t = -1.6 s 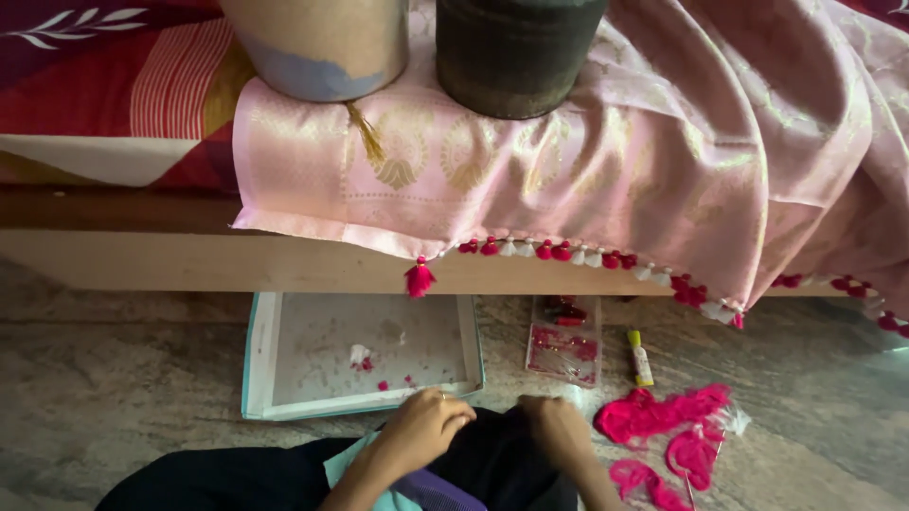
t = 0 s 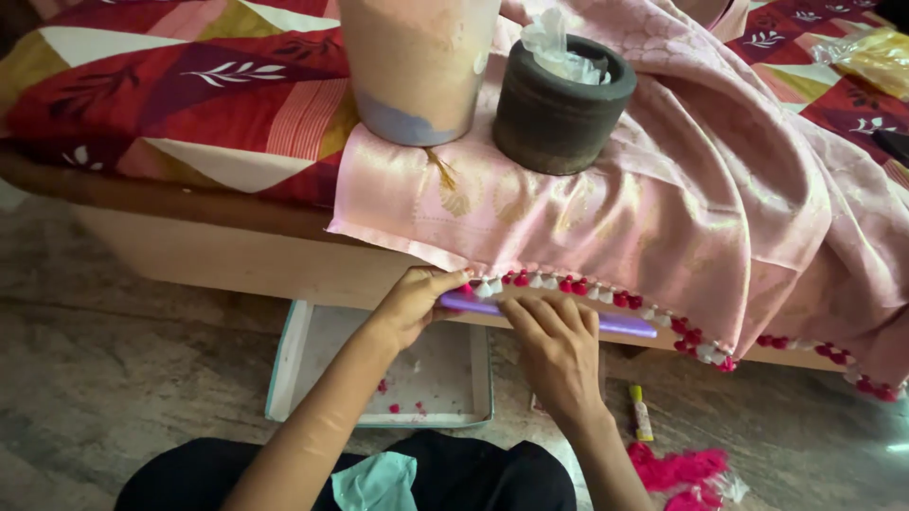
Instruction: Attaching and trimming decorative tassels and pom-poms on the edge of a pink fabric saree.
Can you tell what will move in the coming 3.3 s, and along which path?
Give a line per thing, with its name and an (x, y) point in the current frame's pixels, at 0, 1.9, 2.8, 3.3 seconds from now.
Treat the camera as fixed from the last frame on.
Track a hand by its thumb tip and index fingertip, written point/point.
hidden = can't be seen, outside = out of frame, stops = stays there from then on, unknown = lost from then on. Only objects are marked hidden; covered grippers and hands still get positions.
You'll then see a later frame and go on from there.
purple plastic comb: (547, 315) outside stops
large black-handled scissors: hidden outside (570, 329) (569, 327)
left hand: (461, 274)/(471, 284) (464, 296)/(477, 305) (466, 300)/(480, 302) (471, 301)/(482, 305)
right hand: (525, 329)/(507, 300) outside (592, 378)/(601, 355) (599, 383)/(626, 358)

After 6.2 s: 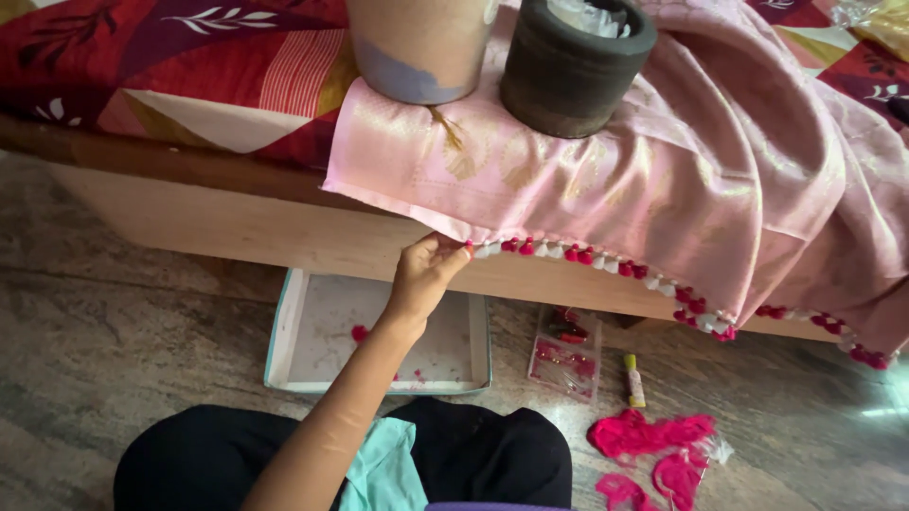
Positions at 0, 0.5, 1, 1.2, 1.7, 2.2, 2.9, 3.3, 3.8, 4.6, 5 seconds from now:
large black-handled scissors: hidden (592, 469) (602, 309) (597, 303) (591, 293) (587, 289) (591, 304) (591, 299) (581, 288) (583, 292) (589, 296)
left hand: (469, 250)/(472, 245) (470, 227)/(469, 205) (474, 235)/(474, 224) (473, 239)/(473, 224) (473, 242)/(477, 232) stops

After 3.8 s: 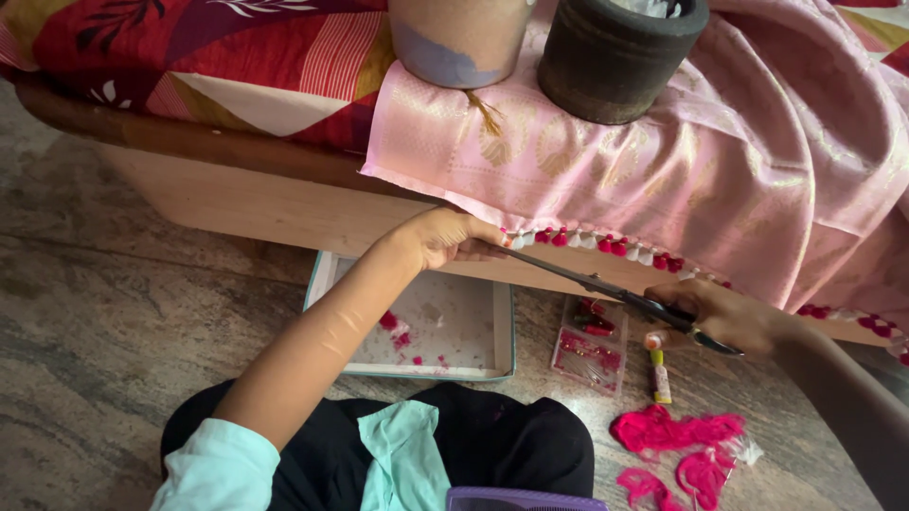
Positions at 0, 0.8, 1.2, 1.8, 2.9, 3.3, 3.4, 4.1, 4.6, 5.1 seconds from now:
right hand: (687, 334)/(658, 289) (659, 350)/(658, 323) (664, 355)/(658, 306) (651, 344)/(645, 325) (649, 338)/(648, 297) (653, 365)/(641, 327) (659, 362)/(650, 319) (642, 344)/(647, 335) (656, 359)/(640, 324) (650, 344)/(635, 304)

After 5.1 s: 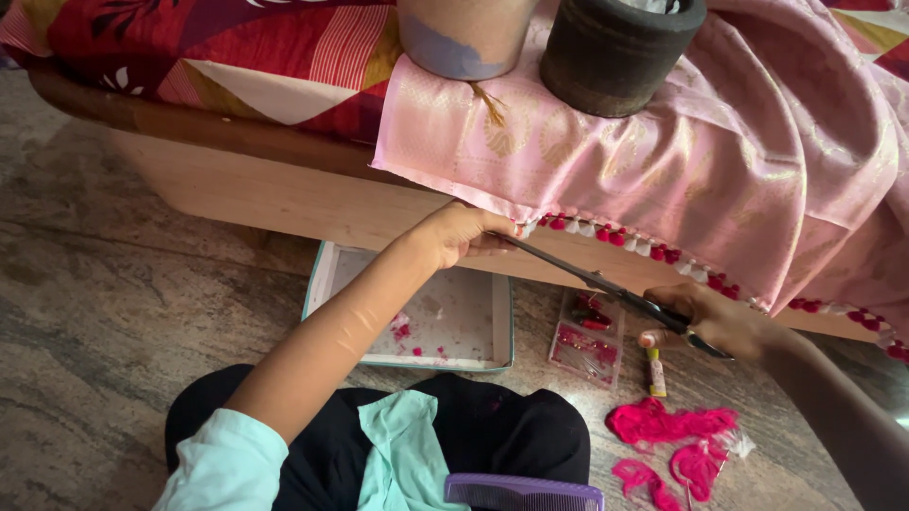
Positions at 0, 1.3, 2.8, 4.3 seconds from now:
large black-handled scissors: (608, 287) (606, 362) (619, 294) (616, 294)
bright pink thread tassel: (516, 231) (498, 225) (511, 233) (514, 233)
left hand: (515, 228)/(518, 223) (506, 210)/(505, 199) (507, 229)/(509, 226) (510, 229)/(511, 226)
right hand: (650, 341)/(635, 301) (634, 422)/(637, 394) (653, 348)/(669, 336) (657, 354)/(655, 317)

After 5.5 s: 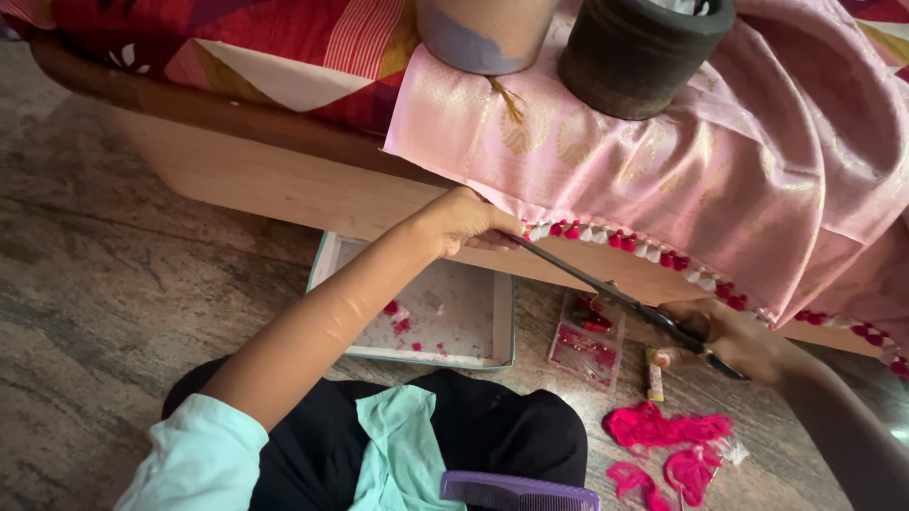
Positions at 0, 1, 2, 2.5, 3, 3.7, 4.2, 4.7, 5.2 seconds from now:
large black-handled scissors: (622, 299) (619, 296) (620, 295) (628, 310) (614, 295) (613, 421) hidden hidden hidden
left hand: (522, 227)/(521, 226) (525, 227)/(525, 226) (524, 224)/(523, 224) (521, 224)/(521, 224) (523, 224)/(522, 224) (521, 200)/(531, 206) (522, 221)/(532, 229) (536, 248)/(538, 251) (535, 255)/(538, 256)
right hand: (664, 356)/(668, 310) (661, 355)/(662, 308) (656, 350)/(658, 311) (666, 382)/(641, 332) (650, 350)/(658, 305) (614, 464)/(626, 447) unknown

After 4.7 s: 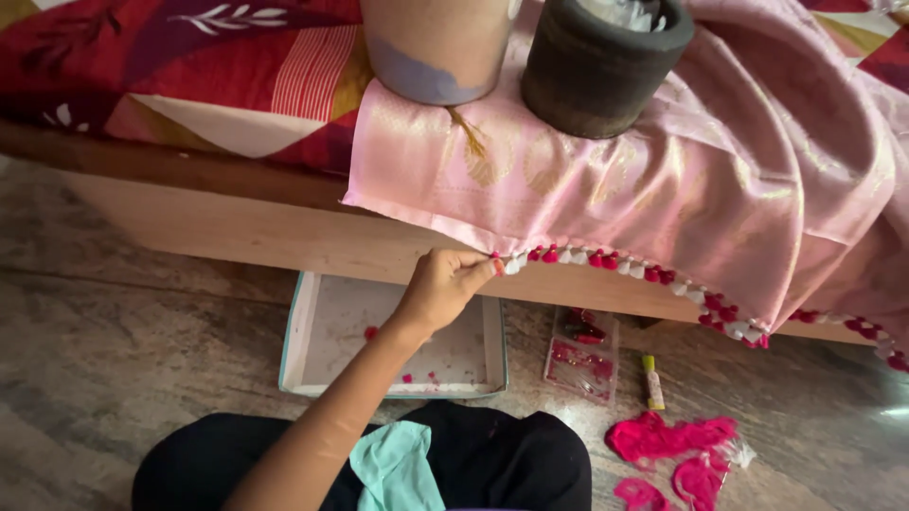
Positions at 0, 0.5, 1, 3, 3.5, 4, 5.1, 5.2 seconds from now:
large black-handled scissors: hidden hidden hidden hidden hidden (577, 406) (572, 336) (572, 336)
bright pink thread tassel: (497, 264) (500, 260) (502, 263) (530, 253) (526, 262) (531, 229) (531, 215) (531, 215)
left hand: (499, 266)/(501, 268) (499, 272)/(502, 273) (480, 293)/(467, 294) (498, 268)/(505, 267) (514, 263)/(525, 264) (524, 233)/(533, 242) (524, 222)/(535, 231) (525, 222)/(534, 230)
right hand: (514, 508)/(515, 497) (525, 298)/(525, 287) (500, 265)/(482, 271) unknown

